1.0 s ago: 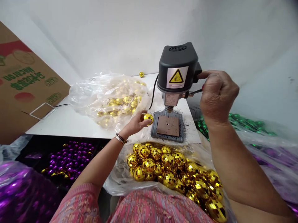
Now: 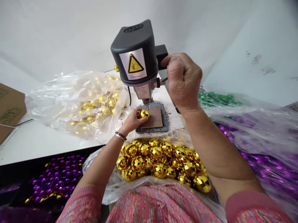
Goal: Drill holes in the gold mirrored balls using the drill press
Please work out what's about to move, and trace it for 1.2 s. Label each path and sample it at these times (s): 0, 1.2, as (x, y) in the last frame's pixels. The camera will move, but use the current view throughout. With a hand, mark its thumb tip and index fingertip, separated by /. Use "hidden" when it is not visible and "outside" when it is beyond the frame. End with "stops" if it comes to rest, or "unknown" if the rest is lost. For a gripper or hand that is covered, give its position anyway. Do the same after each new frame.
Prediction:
drill press feed lever with red knob: (166, 79) (165, 71)
left hand: (147, 118)/(143, 110) (154, 120)/(151, 109)
right hand: (174, 54)/(161, 65) (166, 38)/(169, 60)

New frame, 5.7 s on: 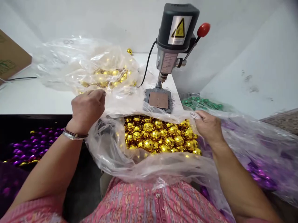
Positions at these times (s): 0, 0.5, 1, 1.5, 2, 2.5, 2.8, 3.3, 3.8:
clear plastic bag full of gold balls: (156, 141) (155, 144) (157, 140) (156, 145) (159, 146) (154, 143) (142, 141) stops
crumpled clear bag partly filled with gold balls: (95, 71) (95, 71) (95, 71) (95, 71) (95, 71) (95, 71) (93, 70) (89, 70) (91, 72)
left hand: (102, 94)/(100, 97) (137, 172)/(148, 155) (112, 164)/(122, 162) (132, 143)/(135, 136) (147, 144)/(148, 144) (137, 156)/(146, 151) (99, 99)/(103, 96) unknown
right hand: (195, 114)/(192, 114) (173, 143)/(164, 130) (124, 139)/(126, 133) (163, 146)/(159, 135) (157, 137)/(153, 131) (142, 133)/(139, 137) (123, 80)/(127, 82) (108, 85)/(110, 81) (114, 59)/(116, 58)

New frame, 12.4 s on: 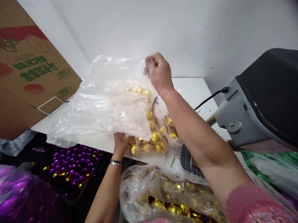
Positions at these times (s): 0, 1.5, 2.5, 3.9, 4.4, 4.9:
crumpled clear bag partly filled with gold balls: (123, 111) (114, 117) (106, 127) (120, 123) stops
left hand: (129, 131)/(124, 127) (124, 115)/(120, 108) (126, 116)/(124, 118) (211, 155)/(200, 143) (209, 158)/(201, 139) (211, 159)/(204, 140)
right hand: (145, 54)/(145, 63) (166, 158)/(166, 143) (165, 163)/(167, 147) (222, 219)/(210, 209) outside/(220, 215) outside

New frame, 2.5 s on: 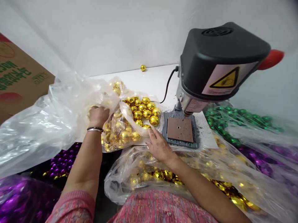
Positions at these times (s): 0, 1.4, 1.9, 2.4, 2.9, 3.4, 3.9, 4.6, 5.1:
drill press feed lever with red knob: hidden (233, 73) (233, 73) (233, 73) (233, 78) (226, 98) (225, 106) (233, 89) (229, 79)
gold mirrored ball: hidden (175, 122) (177, 123) (180, 123) (180, 123) (180, 123) (180, 123) (180, 121) (181, 188)
crumpled clear bag partly filled with gold balls: (91, 121) (101, 114) stops
left hand: (108, 108)/(107, 110) (180, 126)/(173, 119) (181, 129)/(175, 117) (182, 130)/(177, 117) (183, 130)/(177, 117) (183, 131)/(178, 117) (183, 131)/(177, 117) (184, 130)/(178, 118) (175, 192)/(183, 179)
right hand: (147, 141)/(147, 129) (184, 167)/(178, 163) (191, 170)/(184, 166) (237, 145)/(227, 137) (259, 18)/(261, 55) (262, 86)/(246, 96) (244, 117)/(246, 93) (296, 70)/(262, 62) (289, 30)/(261, 28)

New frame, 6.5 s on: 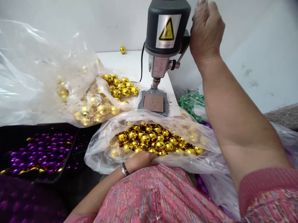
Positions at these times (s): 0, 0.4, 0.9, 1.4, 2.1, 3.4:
left hand: (156, 163)/(155, 161) (145, 154)/(149, 149) (131, 124)/(139, 118) (133, 116)/(131, 120) (131, 113)/(132, 113) (136, 94)/(136, 88)

